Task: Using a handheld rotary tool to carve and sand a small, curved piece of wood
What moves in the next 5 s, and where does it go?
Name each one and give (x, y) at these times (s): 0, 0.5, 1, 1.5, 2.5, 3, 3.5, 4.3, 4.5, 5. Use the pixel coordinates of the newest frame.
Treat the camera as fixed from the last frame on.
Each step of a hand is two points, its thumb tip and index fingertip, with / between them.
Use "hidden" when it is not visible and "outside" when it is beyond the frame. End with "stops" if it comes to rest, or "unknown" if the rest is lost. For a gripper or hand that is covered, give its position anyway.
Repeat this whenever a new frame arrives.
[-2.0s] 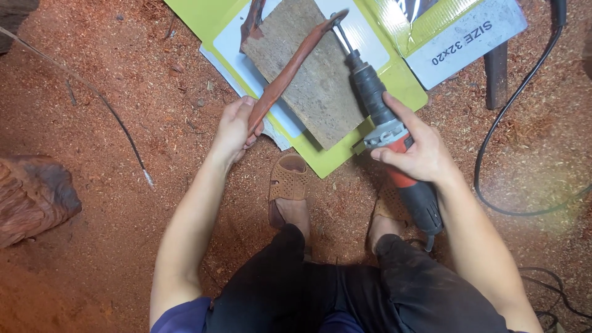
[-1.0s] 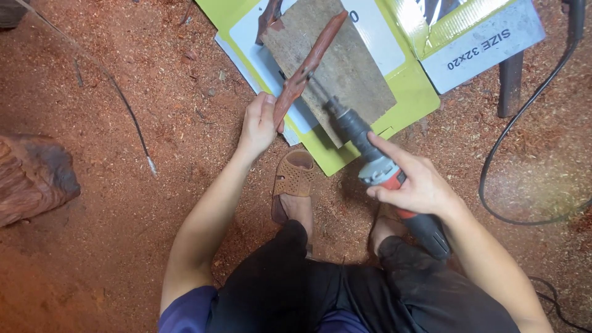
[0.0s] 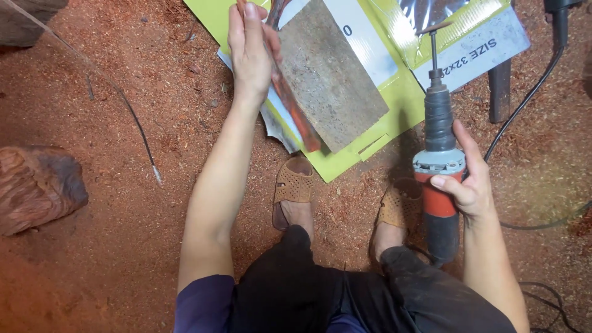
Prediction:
reddish-brown wooden stick: (280, 85) (319, 66) (322, 73) (324, 76) (323, 75) (324, 78) (322, 78) (318, 88) (308, 83) (292, 36)
red and grey rotary tool: (439, 162) (405, 170) (357, 179) (365, 178) (394, 158) (393, 163) (390, 169) (395, 161) (434, 153) (519, 146)
left hand: (248, 10)/(267, 17) (269, 97)/(265, 84) (270, 114)/(271, 101) (271, 117)/(271, 103) (270, 112)/(275, 94) (275, 111)/(276, 95) (275, 110)/(275, 94) (269, 118)/(271, 104) (264, 114)/(263, 109) (268, 69)/(265, 68)
right hand: (436, 179)/(457, 124) (395, 193)/(408, 136) (356, 202)/(352, 149) (360, 203)/(358, 150) (381, 180)/(394, 123) (380, 185)/(391, 128) (379, 188)/(386, 132) (381, 182)/(392, 126) (421, 175)/(444, 115) (496, 165)/(551, 96)

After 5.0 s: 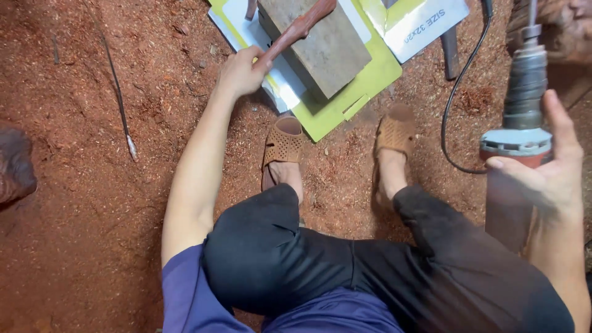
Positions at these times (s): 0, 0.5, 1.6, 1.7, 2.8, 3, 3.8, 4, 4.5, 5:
reddish-brown wooden stick: (295, 32) (326, 76) (321, 89) (320, 88) (313, 85) (311, 87) (310, 85) (312, 92) (309, 89) (309, 95)
red and grey rotary tool: (516, 143) (396, 165) (407, 173) (407, 171) (397, 162) (392, 168) (394, 159) (392, 161) (392, 167) (400, 166)
left hand: (270, 64)/(267, 63) (294, 99)/(290, 96) (276, 117)/(277, 103) (278, 117)/(277, 105) (284, 121)/(275, 129) (283, 120)/(277, 131) (283, 114)/(283, 133) (285, 118)/(286, 137) (281, 116)/(279, 136) (283, 135)/(287, 132)
right hand: (494, 162)/(547, 96) (385, 185)/(394, 135) (397, 196)/(403, 137) (397, 195)/(405, 137) (386, 182)/(390, 125) (383, 188)/(386, 132) (385, 178)/(389, 121) (382, 179)/(386, 122) (383, 190)/(386, 133) (391, 187)/(398, 129)

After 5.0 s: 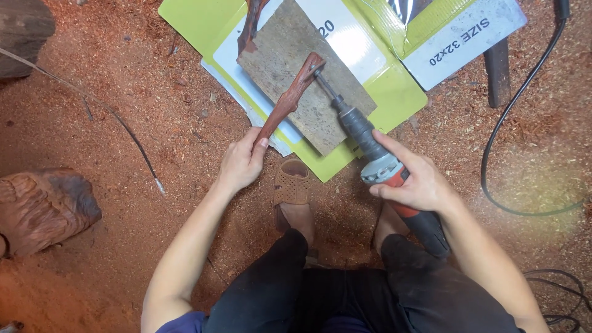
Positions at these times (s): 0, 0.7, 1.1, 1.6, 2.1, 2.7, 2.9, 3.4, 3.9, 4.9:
reddish-brown wooden stick: (288, 101) (287, 99) (290, 98) (279, 99) (281, 102) (279, 116) stops
red and grey rotary tool: (382, 167) (385, 162) (384, 170) (396, 175) (401, 177) (386, 188) (396, 186) (384, 190) (383, 191) (387, 189)
left hand: (265, 144)/(270, 140) (260, 142)/(262, 134) (254, 132)/(254, 120) (237, 122)/(238, 101) (243, 125)/(240, 115) (253, 141)/(240, 134) (253, 140)/(239, 136) (251, 143)/(242, 138) (252, 144)/(241, 142) (256, 145)/(244, 145)
right hand: (375, 190)/(377, 128) (374, 184)/(377, 119) (376, 194)/(376, 132) (389, 199)/(391, 136) (394, 201)/(395, 140) (381, 213)/(375, 155) (389, 210)/(384, 151) (378, 213)/(369, 154) (377, 213)/(369, 155) (382, 212)/(374, 155)

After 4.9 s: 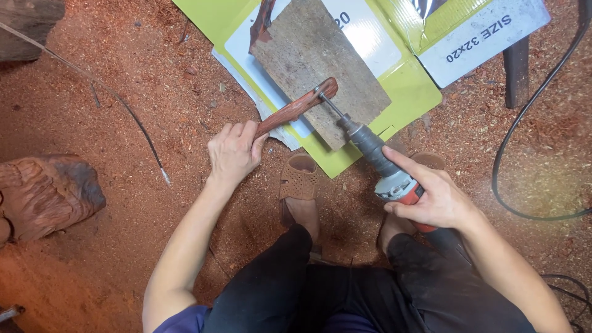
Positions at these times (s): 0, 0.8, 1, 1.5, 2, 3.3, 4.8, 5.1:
reddish-brown wooden stick: (291, 111) (290, 111) (291, 110) (290, 112) (294, 99) (319, 73) (333, 90) (331, 90)
red and grey rotary tool: (397, 185) (390, 186) (395, 182) (404, 177) (469, 166) (380, 184) (407, 184) (401, 188)
left hand: (265, 137)/(252, 136) (266, 141)/(256, 138) (266, 141)/(257, 137) (264, 140)/(261, 140) (330, 121)/(330, 114) (277, 115)/(265, 103) (277, 118)/(278, 117) (282, 134)/(271, 113)
right hand: (390, 209)/(385, 151) (385, 208)/(379, 150) (385, 206)/(382, 143) (396, 200)/(399, 138) (456, 186)/(495, 122) (374, 210)/(368, 147) (400, 209)/(399, 149) (395, 211)/(393, 151)

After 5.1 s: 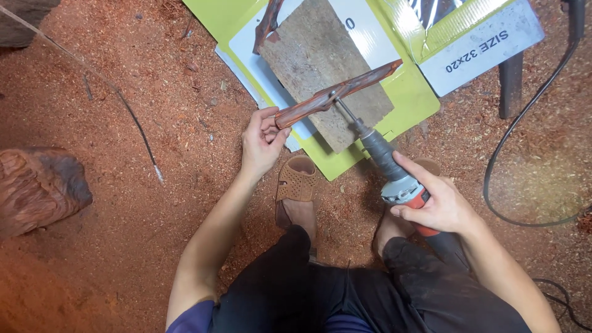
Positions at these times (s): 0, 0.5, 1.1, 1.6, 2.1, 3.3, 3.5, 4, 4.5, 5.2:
reddish-brown wooden stick: (337, 92) (336, 93) (338, 94) (328, 101) (332, 104) (325, 104) (330, 107) (331, 107) (331, 108) (336, 105)
red and grey rotary tool: (403, 190) (380, 195) (415, 184) (414, 187) (394, 198) (417, 180) (408, 188) (415, 190) (422, 186) (399, 201)
left hand: (286, 133)/(276, 111) (289, 129)/(276, 112) (294, 128)/(277, 116) (278, 124)/(275, 131) (284, 128)/(281, 128) (291, 129)/(274, 123) (292, 130)/(286, 124) (286, 133)/(286, 136) (287, 133)/(287, 137) (291, 129)/(290, 137)
right hand: (396, 212)/(396, 153) (374, 218)/(368, 160) (406, 205)/(414, 146) (404, 208)/(411, 146) (388, 220)/(383, 163) (408, 203)/(417, 147) (400, 210)/(405, 153) (407, 213)/(412, 155) (411, 210)/(420, 150) (395, 223)/(389, 166)

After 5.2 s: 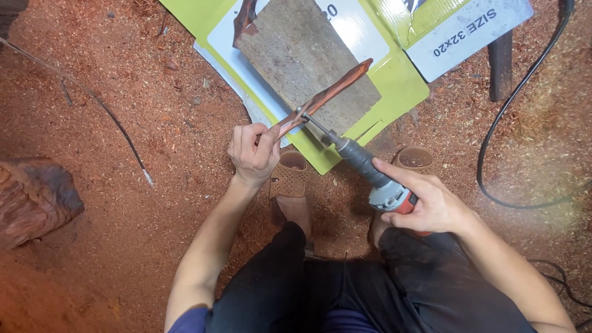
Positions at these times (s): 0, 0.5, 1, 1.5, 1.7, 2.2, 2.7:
reddish-brown wooden stick: (320, 99) (314, 99) (315, 98) (315, 98) (315, 97) (313, 95) (307, 92)
red and grey rotary tool: (389, 194) (404, 175) (397, 180) (388, 187) (388, 184) (385, 193) (398, 174)
left hand: (275, 127)/(275, 134) (277, 126)/(272, 123) stops
right hand: (386, 216)/(377, 159) (398, 200)/(400, 141) (392, 204)/(390, 145) (384, 209)/(378, 151) (384, 210)/(380, 153) (381, 212)/(375, 155) (392, 197)/(394, 139)

